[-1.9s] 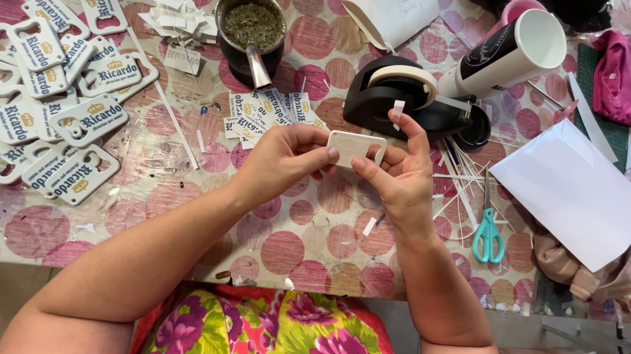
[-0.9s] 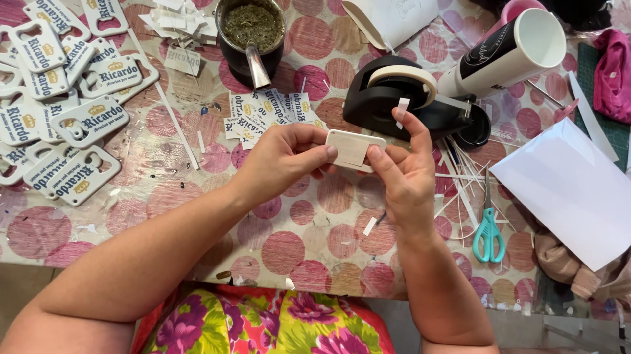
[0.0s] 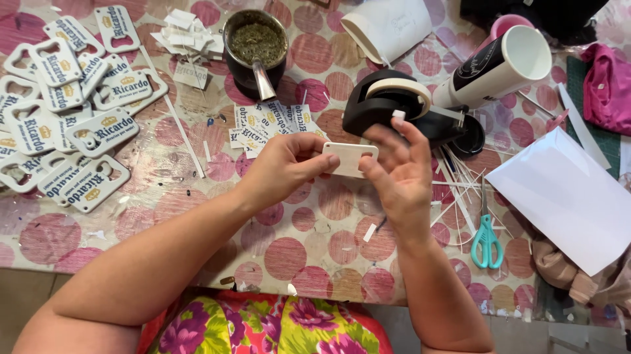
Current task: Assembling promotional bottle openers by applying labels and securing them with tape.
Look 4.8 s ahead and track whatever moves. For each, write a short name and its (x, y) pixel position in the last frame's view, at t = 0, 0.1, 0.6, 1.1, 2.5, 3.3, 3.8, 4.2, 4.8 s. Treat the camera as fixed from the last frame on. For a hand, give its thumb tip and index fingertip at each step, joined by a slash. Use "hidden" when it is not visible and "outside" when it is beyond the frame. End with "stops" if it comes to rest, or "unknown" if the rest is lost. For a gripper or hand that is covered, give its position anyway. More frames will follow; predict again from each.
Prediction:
white bottle opener: (350, 159) (349, 153) (352, 145) (358, 147) (349, 151) (346, 155) (353, 177) (183, 130) hidden
small piece of white tape: (398, 116) (390, 139) (351, 147) (359, 152) hidden hidden hidden hidden hidden
small paper label: (344, 159) (343, 153) (345, 146) (352, 150) (344, 153) hidden hidden hidden hidden
left hand: (333, 160)/(337, 156) (333, 155)/(336, 151) (342, 157)/(343, 148) (341, 162)/(350, 157) (335, 150)/(334, 149) (339, 153)/(336, 152) (341, 183)/(348, 178) (150, 108)/(154, 110) outside
right hand: (364, 160)/(393, 125) (384, 153)/(395, 137) (353, 157)/(347, 155) (353, 153)/(348, 162) (350, 173)/(348, 167) (347, 170)/(343, 158) (356, 181)/(358, 174) (346, 233)/(347, 169) (344, 206)/(349, 161)

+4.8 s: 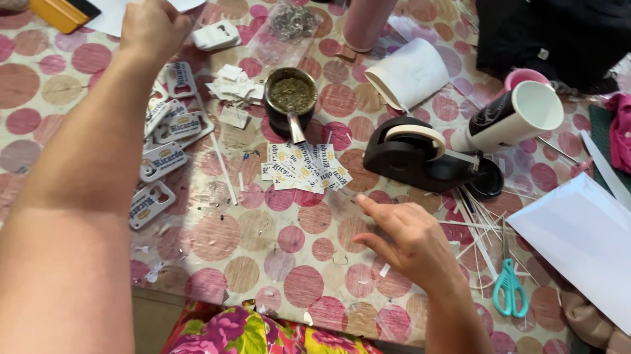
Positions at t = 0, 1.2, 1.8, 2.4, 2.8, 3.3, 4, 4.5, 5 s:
white bottle opener: (179, 79) (206, 202) (207, 182) (228, 211) (248, 225) (334, 238) (331, 183) (308, 155) (310, 157)
left hand: (190, 28)/(182, 37) (191, 219)/(206, 190) (200, 202)/(209, 187) (203, 205)/(218, 196) (224, 216)/(242, 208) (319, 228)/(329, 200) (320, 198)/(326, 188) (291, 153)/(303, 149) (293, 157)/(305, 148)
right hand: (356, 243)/(361, 201) (341, 244)/(336, 220) (345, 242)/(339, 218) (342, 241)/(337, 219) (341, 242)/(335, 221) (316, 255)/(331, 211) (355, 184)/(347, 176) (308, 166)/(318, 165) (311, 173)/(320, 161)

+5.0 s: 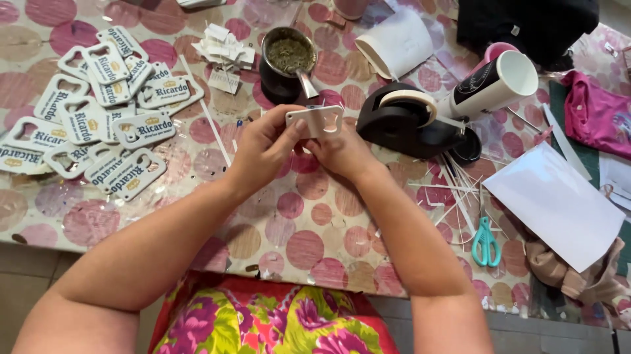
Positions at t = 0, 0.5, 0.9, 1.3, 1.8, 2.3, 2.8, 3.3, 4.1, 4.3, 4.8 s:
white bottle opener: (314, 122) (320, 137) (335, 159) (332, 165) stops
left hand: (299, 121)/(310, 113) (301, 127)/(319, 125) (319, 157)/(331, 147) (328, 175)/(331, 154) stops
right hand: (306, 143)/(314, 131) (345, 169)/(343, 162) (350, 166)/(353, 151) (342, 168)/(351, 151) (340, 168)/(353, 146) (340, 170)/(353, 147) (355, 158)/(359, 145) (356, 157)/(360, 145) (356, 157)/(360, 146) (353, 160)/(360, 145) (342, 169)/(358, 146)

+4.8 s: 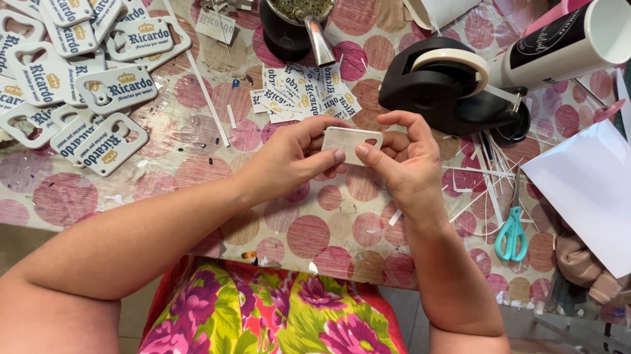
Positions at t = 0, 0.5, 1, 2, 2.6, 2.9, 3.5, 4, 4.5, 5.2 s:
white bottle opener: (351, 147) (351, 146) (354, 145) (353, 147) (430, 141) (444, 130) hidden hidden (424, 124) (398, 120)
small piece of white tape: hidden hidden hidden hidden hidden (516, 90) (502, 97) (508, 106) (519, 122) (396, 122)
small paper label: (345, 145) (345, 145) (347, 144) (347, 145) hidden hidden hidden hidden (418, 122) (388, 121)
left hand: (339, 153)/(351, 128) (340, 153)/(350, 127) (333, 140)/(350, 126) (342, 152)/(347, 145) (423, 130)/(408, 136) (455, 127)/(464, 104) (467, 122)/(458, 122) (465, 124)/(465, 115) (413, 127)/(418, 116) (391, 134)/(391, 125)
right hand: (360, 147)/(382, 119) (360, 147)/(382, 120) (362, 146)/(384, 119) (361, 149)/(383, 119) (511, 76)/(516, 88) (533, 87)/(535, 102) (517, 104)/(516, 109) (537, 116)/(548, 102) (510, 135)/(545, 117) (395, 132)/(394, 131)

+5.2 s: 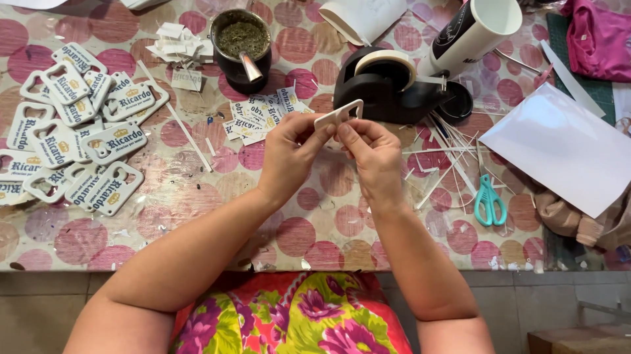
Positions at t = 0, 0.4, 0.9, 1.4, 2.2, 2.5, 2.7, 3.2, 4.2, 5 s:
white bottle opener: (339, 115) (341, 117) (331, 126) (333, 141) (333, 66) (315, 5) (287, 7) outside (103, 23) (111, 27)
small paper label: (331, 118) (333, 120) (326, 126) (327, 139) (326, 67) (309, 6) (282, 8) outside hidden hidden
left hand: (333, 126)/(331, 119) (335, 127)/(334, 121) (324, 129)/(318, 136) (332, 142)/(329, 144) (330, 132)/(307, 87) (346, 170)/(345, 158) (347, 175)/(338, 168) (270, 171)/(273, 166) (92, 36)/outside (10, 56)/(26, 44)
right hand: (341, 126)/(342, 127) (341, 126)/(349, 135) (334, 141)/(334, 137) (333, 146)/(330, 122) (353, 61)/(347, 47) (330, 3)/outside (303, 8)/(297, 3) outside (307, 90)/(326, 28) (310, 152)/(306, 136)

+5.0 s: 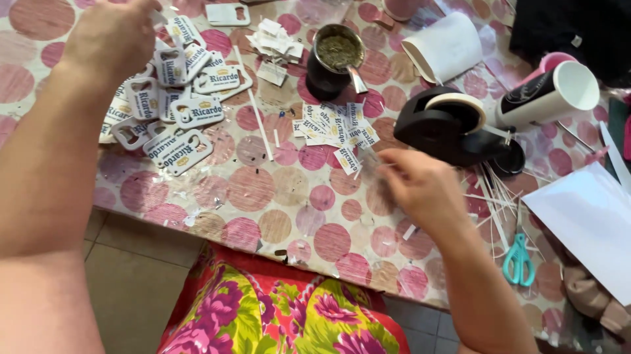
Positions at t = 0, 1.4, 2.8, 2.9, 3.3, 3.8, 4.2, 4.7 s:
white bottle opener: hidden (377, 164) (365, 160) stops
small paper label: hidden (442, 146) (360, 159) stops
left hand: (144, 22)/(157, 14) (364, 165)/(364, 168) (355, 163)/(362, 145) (355, 161)/(363, 145) (355, 159)/(363, 145) (354, 160)/(364, 144) (343, 139)/(362, 142) (356, 166)/(364, 155)
right hand: (378, 172)/(377, 157) (451, 149)/(461, 149) (369, 168)/(390, 139) (368, 168)/(390, 138) (366, 169)/(389, 139) (366, 168)/(389, 138) (370, 163)/(389, 138) (373, 163)/(393, 139)

